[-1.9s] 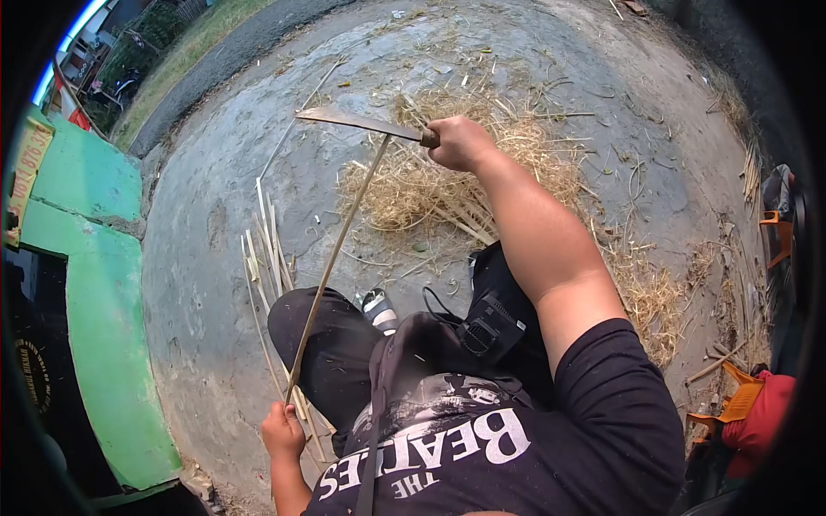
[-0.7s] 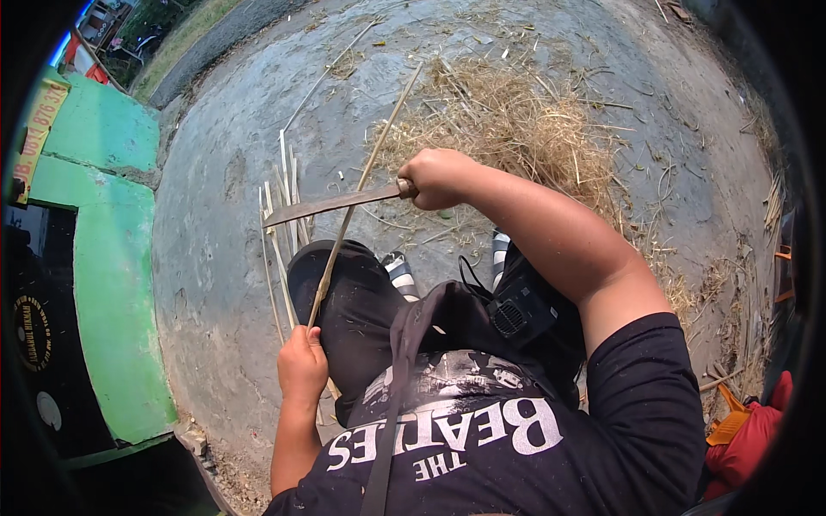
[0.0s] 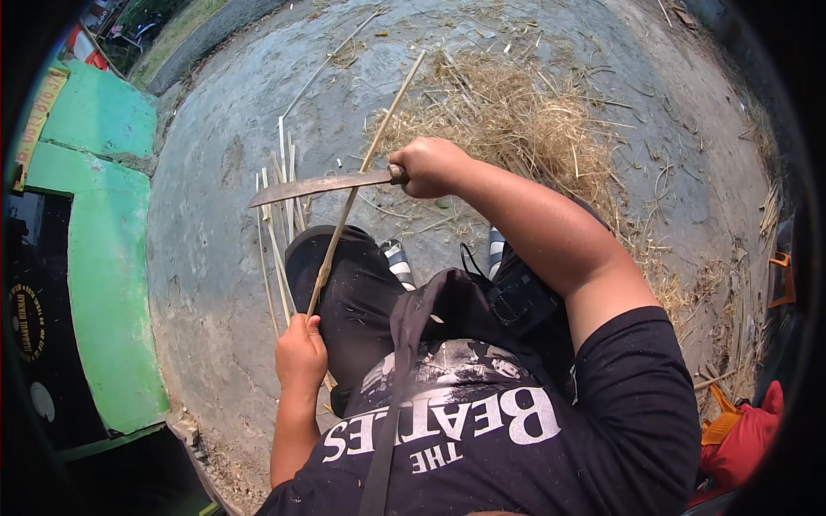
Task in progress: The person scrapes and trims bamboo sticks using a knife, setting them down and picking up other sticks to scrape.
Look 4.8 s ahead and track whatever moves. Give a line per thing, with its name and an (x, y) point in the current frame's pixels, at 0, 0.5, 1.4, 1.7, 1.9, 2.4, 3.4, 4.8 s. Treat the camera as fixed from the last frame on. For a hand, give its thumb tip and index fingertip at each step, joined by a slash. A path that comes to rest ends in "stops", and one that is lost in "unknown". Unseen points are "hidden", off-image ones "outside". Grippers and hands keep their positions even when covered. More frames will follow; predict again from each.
long knife with wooden handle: (330, 183) (327, 187) (353, 135) (398, 89) (362, 115) (345, 163) (356, 157) (365, 131)
left hand: (315, 316)/(311, 329) (314, 317)/(309, 329) (310, 316)/(305, 328) (307, 330)/(303, 347) (311, 338)/(313, 353) (316, 332)/(312, 347) stops
right hand: (412, 182)/(401, 177) (408, 186)/(400, 178) (430, 157)/(423, 150) (454, 132)/(453, 123) (433, 148)/(437, 134) (427, 165)/(422, 160) (427, 169)/(423, 164) (437, 130)/(439, 125)

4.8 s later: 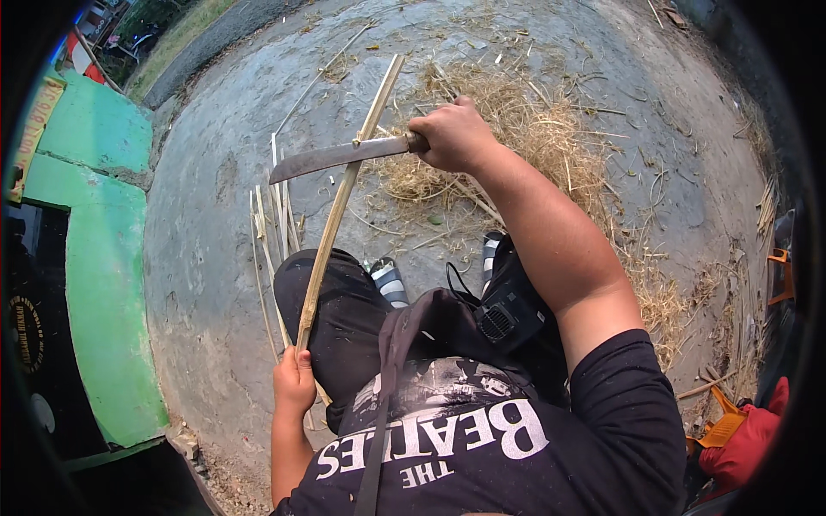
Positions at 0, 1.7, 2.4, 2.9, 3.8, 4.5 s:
long knife with wooden handle: (350, 152) (361, 137) (373, 85) (394, 89) (429, 53) (341, 154)
long flat bamboo strip: (342, 196) (349, 202) (344, 198) (351, 205) (358, 203) (340, 200)
left hand: (306, 350)/(302, 364) (308, 345)/(302, 354) (306, 346)/(301, 355) (308, 348)/(301, 356) (304, 349)/(299, 356) (311, 334)/(308, 345)
right hand: (422, 148)/(425, 143) (436, 153)/(434, 148) (439, 129)/(438, 126) (454, 120)/(453, 118) (473, 100)/(475, 100) (418, 169)/(412, 164)

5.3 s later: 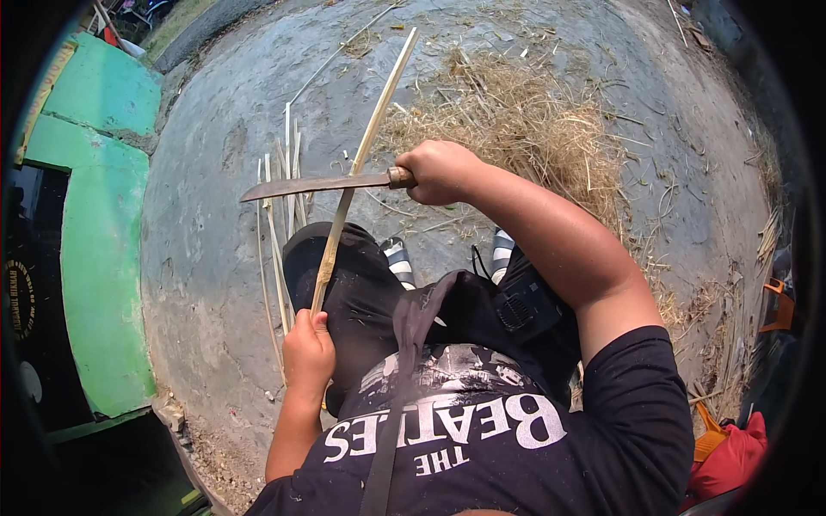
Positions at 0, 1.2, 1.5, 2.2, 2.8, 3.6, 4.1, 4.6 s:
long knife with wooden handle: (329, 183) (385, 100) (330, 195) (329, 181) (355, 118) (370, 98) (393, 79) (377, 119)
long flat bamboo strip: (355, 169) (369, 170) (370, 163) (360, 161) (351, 154) (358, 158) (356, 159) (351, 188)
left hand: (322, 311)/(317, 322) (321, 308)/(313, 321) (319, 307)/(312, 323) (315, 311)/(310, 328) (311, 304)/(310, 322) (316, 308)/(313, 326) (305, 315)/(308, 333) (307, 340)/(316, 359)
right hand: (416, 186)/(412, 180) (449, 140)/(443, 133) (424, 171)/(417, 166) (421, 173)/(413, 166) (435, 144)/(434, 138) (441, 134)/(440, 130) (458, 118)/(458, 116) (455, 146)/(452, 139)

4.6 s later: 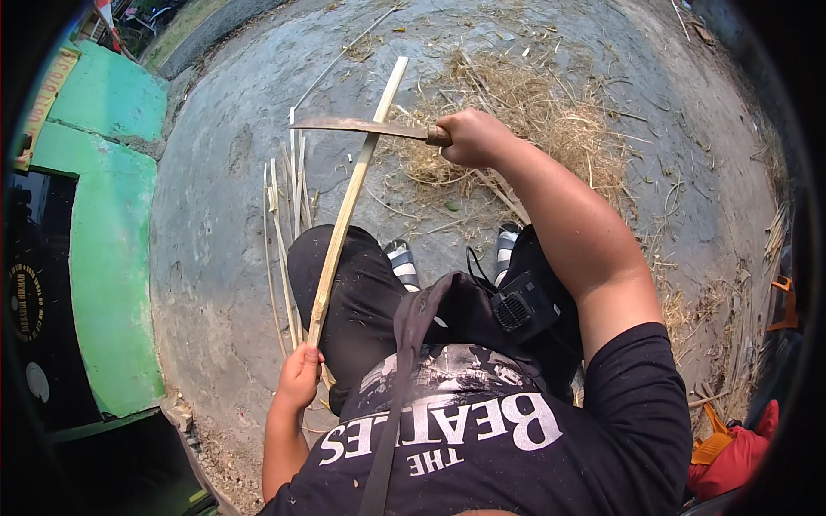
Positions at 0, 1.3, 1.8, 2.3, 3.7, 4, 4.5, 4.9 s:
long knife with wooden handle: (372, 126) (338, 178) (350, 172) (387, 106) (356, 127) (340, 213) (375, 107) (339, 182)
long flat bamboo strip: (350, 196) (358, 184) (363, 181) (361, 186) (352, 201) (371, 186) (374, 187) (364, 180)
left hand: (311, 346)/(319, 364) (315, 343)/(320, 359) (323, 343)/(318, 355) (320, 338)/(313, 350) (318, 368)/(305, 373) (317, 351)/(315, 365) (325, 344)/(323, 358) (323, 337)/(323, 352)
right hand: (451, 150)/(448, 143) (426, 160)/(421, 155) (444, 151)/(441, 146) (460, 127)/(456, 123) (438, 135)/(445, 129) (425, 183)/(423, 175) (448, 143)/(446, 138) (425, 180)/(424, 172)

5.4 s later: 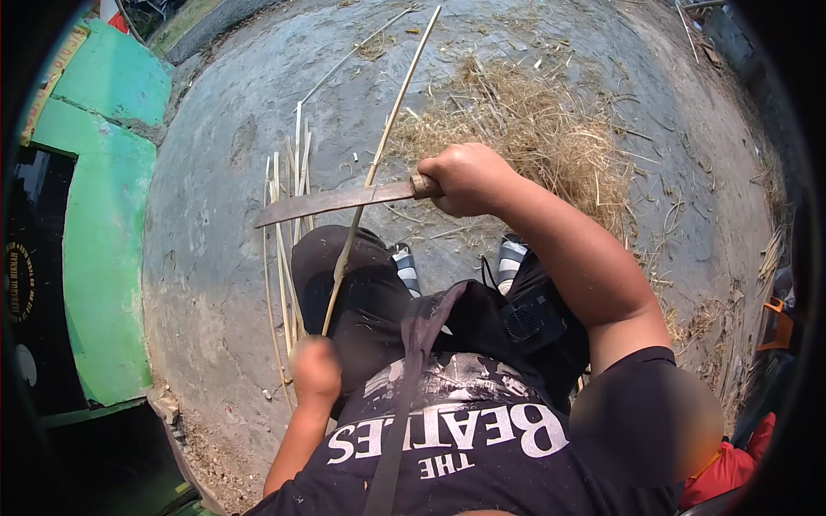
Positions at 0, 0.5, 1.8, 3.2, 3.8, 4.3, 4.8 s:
long knife with wooden handle: (346, 197) (357, 155) (397, 115) (489, 44) (362, 198) (369, 148) (387, 123)
long flat bamboo strip: (372, 169) (373, 173) (369, 193) (368, 208) (377, 175) (378, 184) (385, 183)
left hand: (327, 341)/(325, 353) (329, 340)/(323, 353) (313, 359)/(311, 372) (288, 376)/(286, 387) (325, 342)/(317, 349) stops
right hand: (444, 191)/(437, 182) (445, 168)/(448, 162) (477, 141)/(474, 136) (519, 107)/(522, 103) (458, 186)/(451, 180) (448, 166)/(451, 162) (466, 149)/(465, 144)

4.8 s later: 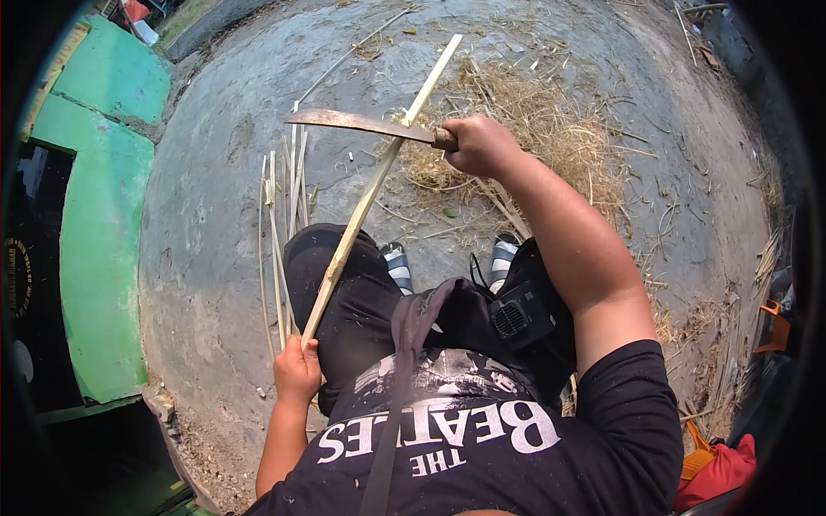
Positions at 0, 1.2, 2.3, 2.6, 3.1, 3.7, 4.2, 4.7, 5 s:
long knife with wooden handle: (373, 125) (414, 80) (370, 136) (424, 88) (426, 76) (366, 139) (341, 199) (343, 219) (327, 220)
long flat bamboo strip: (373, 184) (382, 175) (378, 173) (389, 178) (375, 172) (367, 183) (370, 180) (372, 182) (360, 179)
right hand: (453, 150)/(451, 144) (471, 129)/(471, 125) (460, 149)/(459, 142) (482, 132)/(477, 128) (476, 125)/(475, 121) (451, 157)/(449, 149) (435, 179)/(435, 171) (424, 189)/(424, 181) (417, 191)/(416, 184)

